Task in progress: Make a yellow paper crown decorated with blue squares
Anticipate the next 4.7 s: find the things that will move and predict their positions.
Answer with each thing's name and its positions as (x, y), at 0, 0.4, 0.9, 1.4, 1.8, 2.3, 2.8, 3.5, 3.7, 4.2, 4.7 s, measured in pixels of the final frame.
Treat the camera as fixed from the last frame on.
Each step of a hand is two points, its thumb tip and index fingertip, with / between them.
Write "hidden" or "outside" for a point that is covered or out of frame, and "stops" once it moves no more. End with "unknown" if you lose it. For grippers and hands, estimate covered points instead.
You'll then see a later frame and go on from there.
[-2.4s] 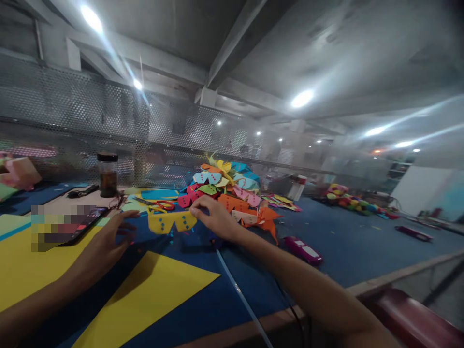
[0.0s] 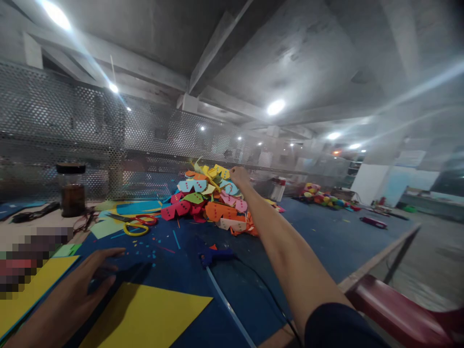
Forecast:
yellow paper triangle: (149, 313) (149, 313) (149, 313) outside outside outside outside outside outside (126, 303) (144, 305)
left hand: (118, 270)/(121, 256) (117, 272)/(124, 260) (120, 329)/(134, 273) outside/(135, 284) (118, 340)/(139, 290) (118, 335)/(142, 303) (116, 333)/(143, 305) (116, 313)/(129, 299) (116, 311)/(128, 301) (115, 284)/(122, 289) (105, 329)/outside

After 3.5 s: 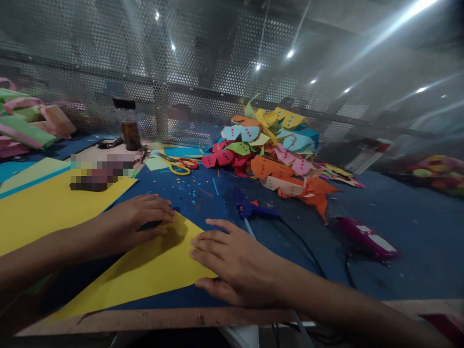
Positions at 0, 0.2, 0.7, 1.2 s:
yellow paper triangle: (157, 264) (156, 264) (172, 226) (186, 232)
left hand: (166, 229)/(175, 223) (166, 228)/(174, 224) (162, 209)/(169, 215) (158, 237)/(152, 246)
right hand: (195, 285)/(192, 258) (196, 279)/(202, 272) (203, 235)/(205, 237) (218, 225)/(216, 220)

